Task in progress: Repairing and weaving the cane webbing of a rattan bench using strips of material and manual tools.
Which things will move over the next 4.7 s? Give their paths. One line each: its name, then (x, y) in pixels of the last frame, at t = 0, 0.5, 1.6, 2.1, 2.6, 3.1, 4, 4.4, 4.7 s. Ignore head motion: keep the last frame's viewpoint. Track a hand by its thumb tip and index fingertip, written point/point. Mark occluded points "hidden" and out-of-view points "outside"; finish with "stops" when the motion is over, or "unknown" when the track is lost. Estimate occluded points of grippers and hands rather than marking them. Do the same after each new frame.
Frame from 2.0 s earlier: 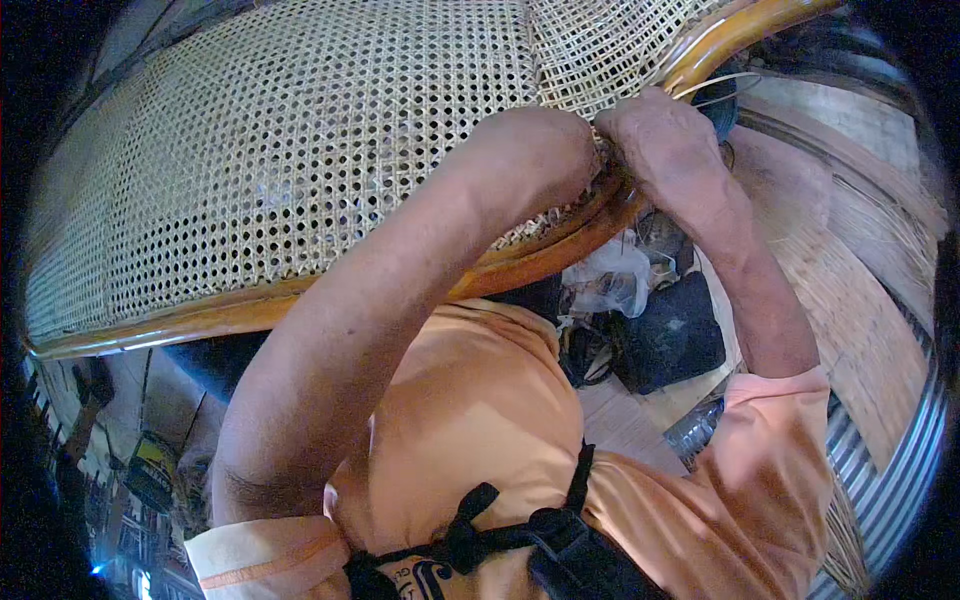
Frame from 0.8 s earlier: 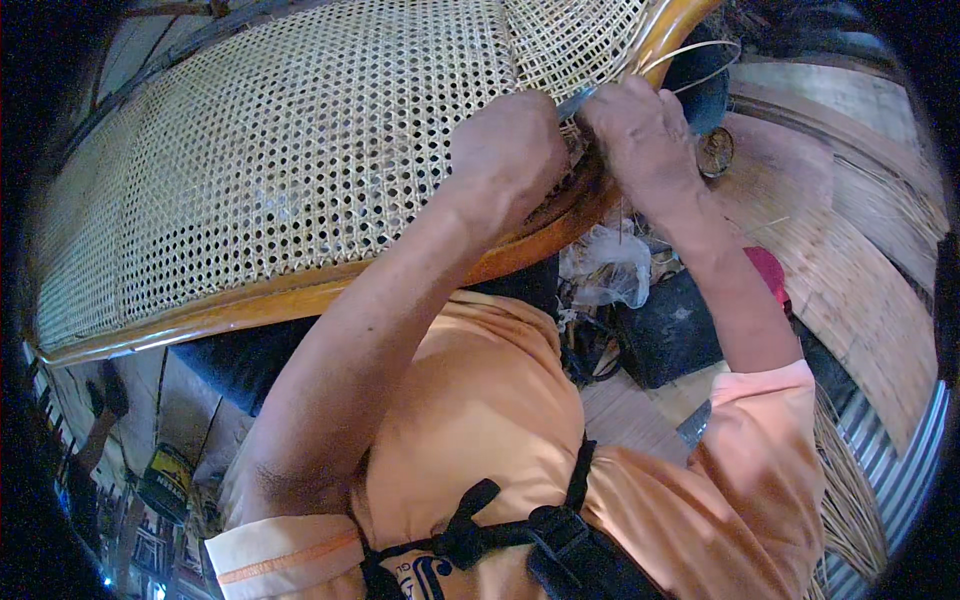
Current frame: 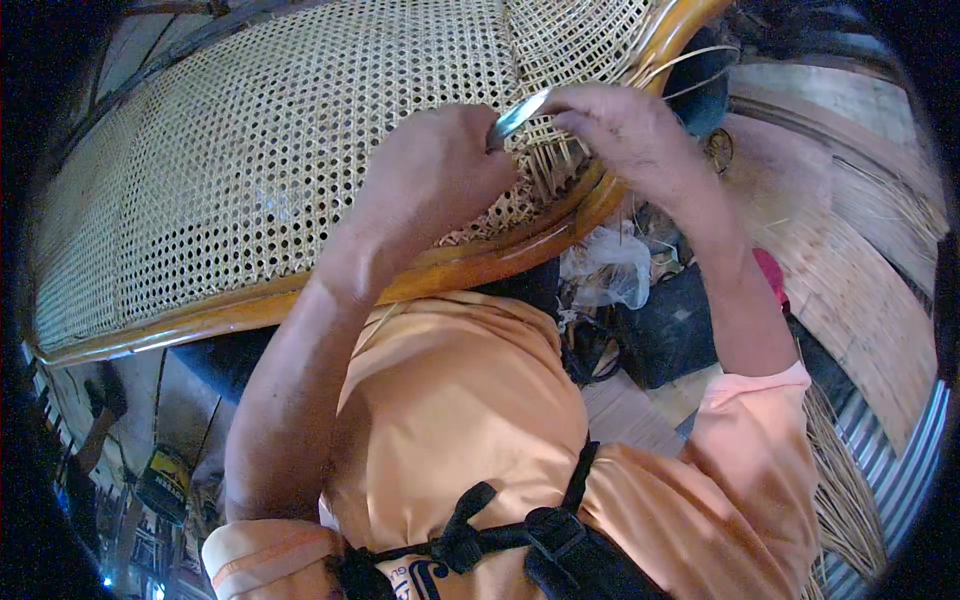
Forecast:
small knife with black wrapped handle: (502, 129) (394, 165) hidden (403, 194) (406, 189) (409, 167) (373, 174) (505, 105) (529, 140)
left hand: (496, 153)/(481, 157) (518, 146)/(503, 153) (519, 148)/(497, 156) (519, 158)/(503, 167) (525, 158)/(509, 159) (531, 143)/(509, 146) (500, 144)/(478, 154) (530, 140)/(496, 134) (511, 155)/(490, 153)
right hand: (566, 125)/(561, 116) (585, 127)/(592, 121) (598, 146)/(603, 134) (599, 138)/(598, 131) (601, 140)/(602, 135) (598, 137)/(594, 129) (562, 124)/(563, 125) (607, 113)/(602, 107) (596, 122)/(607, 121)

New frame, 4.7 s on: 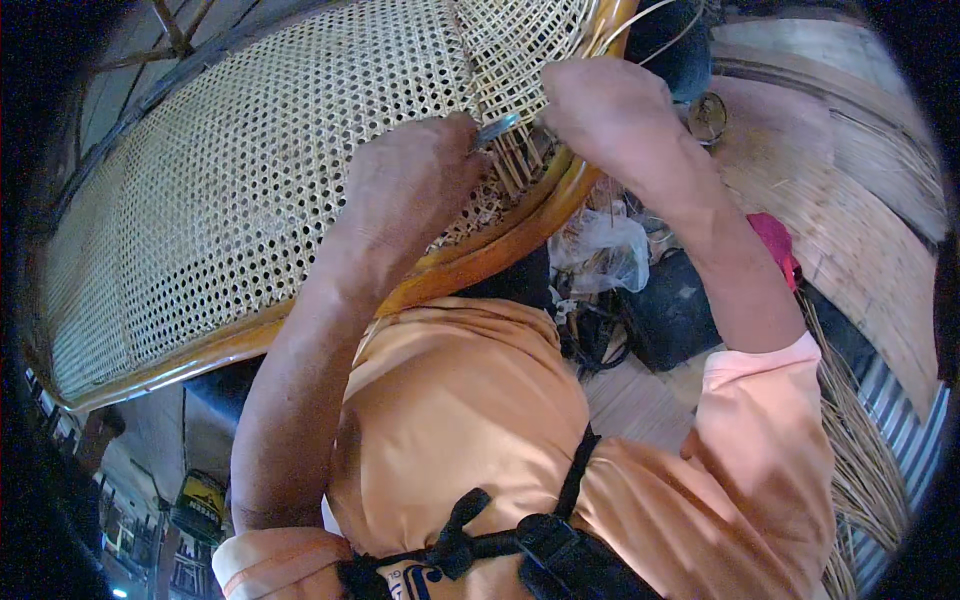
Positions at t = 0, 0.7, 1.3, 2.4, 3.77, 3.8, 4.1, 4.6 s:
small knife with black wrapped handle: (487, 133) (479, 131) (500, 136) (461, 119) (490, 160) (491, 160) (487, 164) (500, 153)
thin cane weaving strip: (638, 18) (618, 36) (623, 59) (611, 50) (622, 36) stops
left hand: (470, 153)/(450, 154) (483, 149)/(453, 165) (505, 151)/(466, 167) (471, 147)/(435, 157) (464, 175)/(447, 185) (463, 175)/(446, 185) (483, 174)/(453, 185) (476, 156)/(454, 170)
right hand: (555, 103)/(568, 100) (615, 55)/(621, 70) (622, 61)/(629, 65) (534, 128)/(533, 118) (547, 119)/(564, 116) (545, 119)/(563, 117) (547, 117)/(566, 118) (550, 123)/(558, 120)

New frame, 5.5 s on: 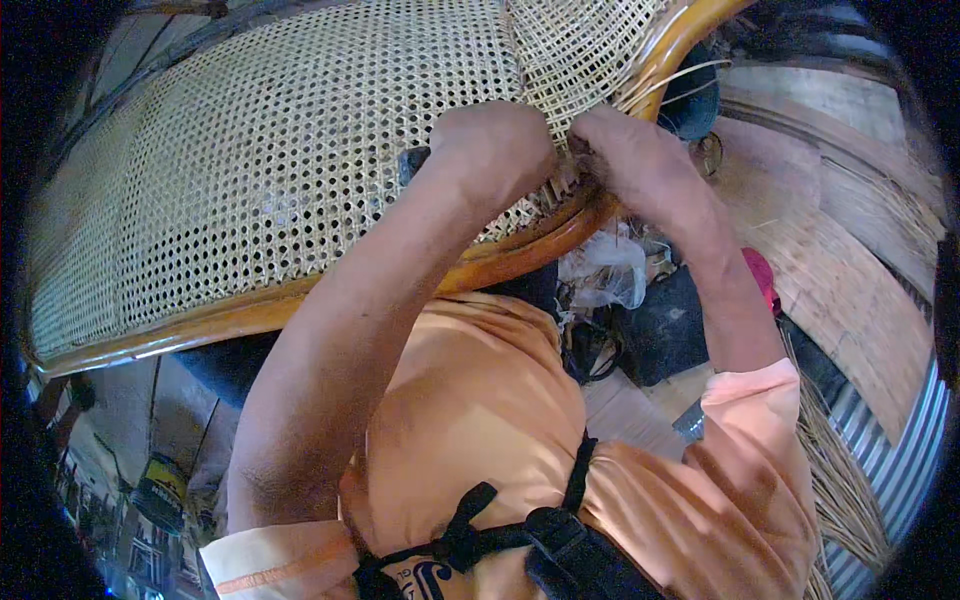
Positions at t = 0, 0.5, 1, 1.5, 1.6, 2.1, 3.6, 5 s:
small knife with black wrapped handle: (414, 163) (374, 168) (297, 209) (373, 172) (376, 160) hidden (488, 154) (500, 128)
left hand: (537, 157)/(509, 152) (503, 147)/(480, 150) (478, 152)/(417, 163) (510, 157)/(480, 158) (518, 155)/(486, 150) (521, 161)/(483, 159) (471, 168)/(451, 169) (505, 149)/(460, 145)
right hand: (597, 149)/(585, 139) (579, 151)/(567, 143) (533, 145)/(535, 138) (565, 143)/(579, 145) (566, 143)/(579, 144) (574, 148)/(576, 146) (556, 146)/(563, 143) (577, 159)/(566, 154)

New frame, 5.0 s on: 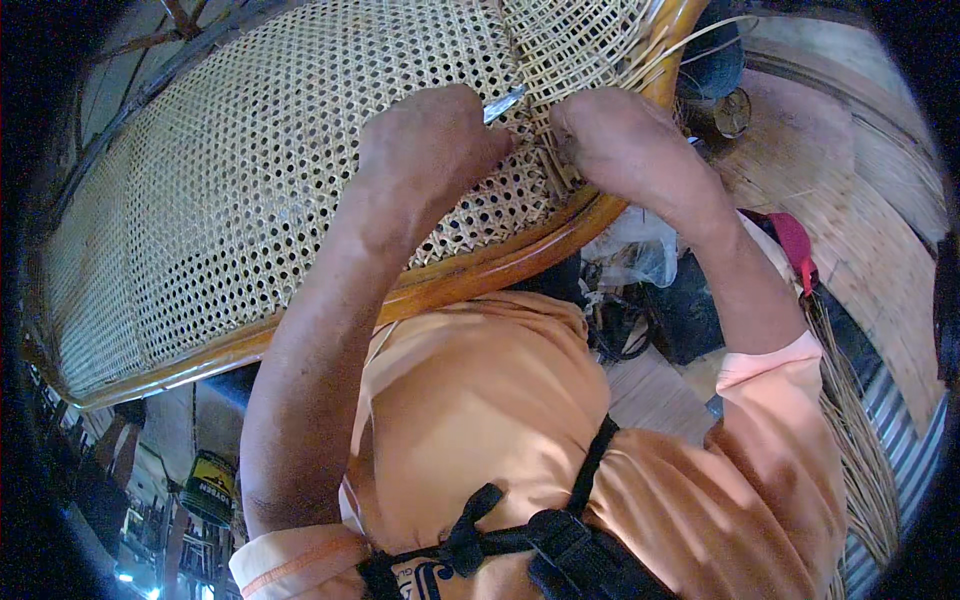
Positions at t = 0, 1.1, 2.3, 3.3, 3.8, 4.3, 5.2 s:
small knife with black wrapped handle: (495, 109) (483, 118) (490, 196) (664, 66) (667, 66) (660, 65) (696, 38)
thin cane weaving strip: (675, 46) (679, 45) (642, 11) stops
left hand: (503, 133)/(454, 132) (468, 141)/(452, 146) (494, 285)/(524, 224) (507, 170)/(487, 151) (507, 168)/(487, 158) (502, 166)/(488, 152) (562, 260)/(564, 183)
right hand: (586, 135)/(574, 130) (570, 130)/(561, 115) (535, 236)/(462, 253) (603, 41)/(649, 46) (609, 30)/(649, 38) (602, 23)/(634, 41) (649, 11)/(687, 18)

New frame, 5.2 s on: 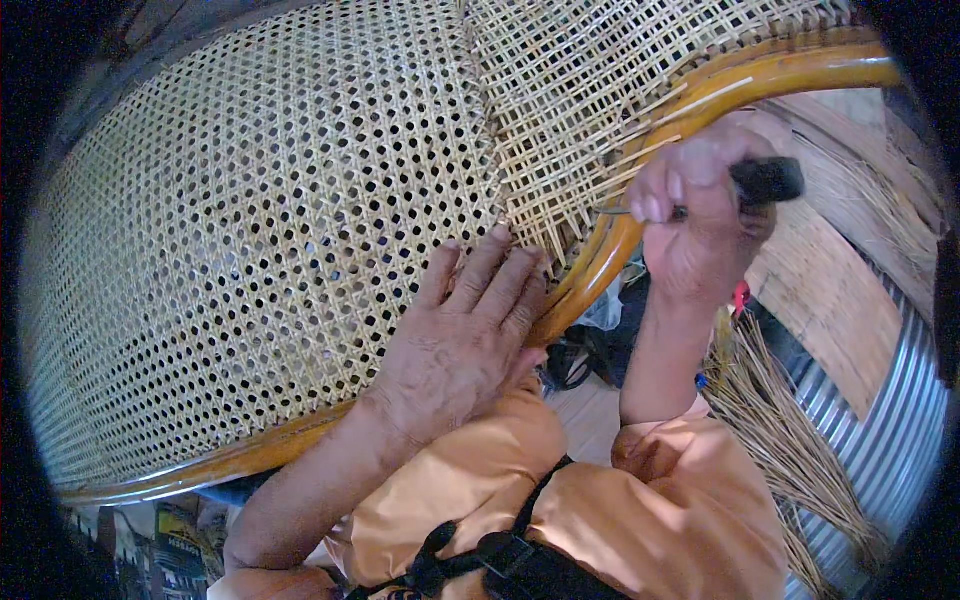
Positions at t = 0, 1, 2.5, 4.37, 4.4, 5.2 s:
small knife with black wrapped handle: (720, 190) (685, 120) (676, 130) (718, 309) (685, 368) (439, 230)
left hand: (531, 351)/(534, 277) (536, 358)/(532, 266) (524, 368)/(535, 265) (529, 418)/(514, 337) (521, 428)/(503, 356) (450, 265)/(417, 250)
right hand: (684, 149)/(714, 157) (621, 79)/(649, 101) (609, 97)/(639, 105) (649, 282)/(680, 245) (603, 379)/(648, 309) (570, 307)/(572, 295)

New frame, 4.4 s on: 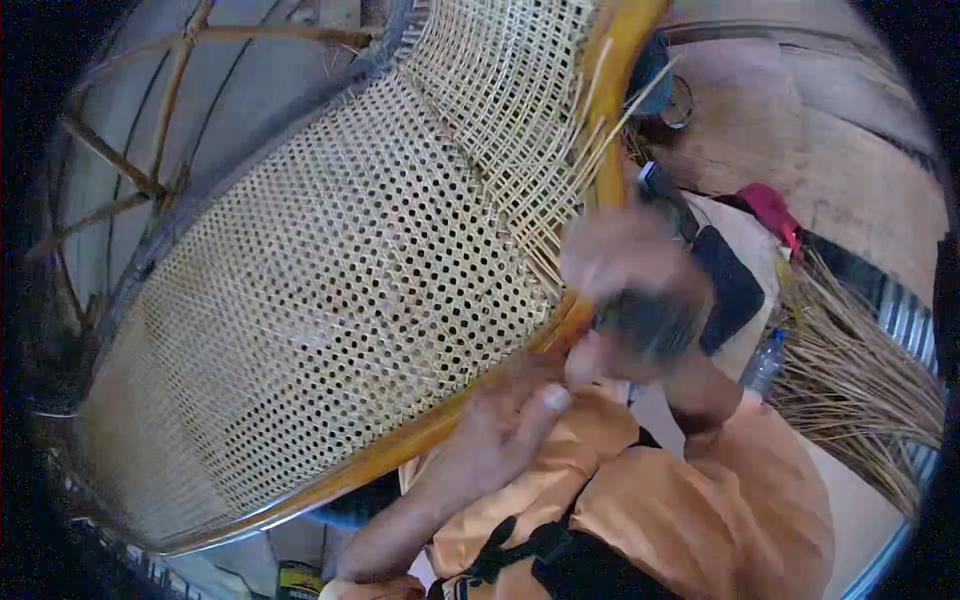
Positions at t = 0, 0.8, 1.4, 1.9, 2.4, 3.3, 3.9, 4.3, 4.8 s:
small knife with black wrapped handle: (638, 319) (462, 269) (448, 291) (453, 293) (451, 293) (453, 258) (513, 250) (539, 251) (501, 219)
metal snips with black loop handles: (626, 357) (626, 357) (616, 372) (617, 388) (604, 364) (612, 354) (652, 361) (662, 345) (646, 350)
left hand: (565, 413)/(542, 356) (478, 294)/(452, 289) (493, 279)/(477, 291) (496, 279)/(481, 293) (495, 282)/(484, 297) (475, 266)/(464, 277) (518, 280)/(491, 279) (528, 280)/(505, 278) (490, 253)/(465, 260)
right hand: (562, 345)/(586, 281) (621, 301)/(620, 290) (616, 358)/(617, 345) (591, 386)/(575, 361) (534, 304)/(561, 337) (572, 305)/(574, 317) (610, 336)/(615, 347) (617, 312)/(620, 328) (601, 315)/(602, 327)

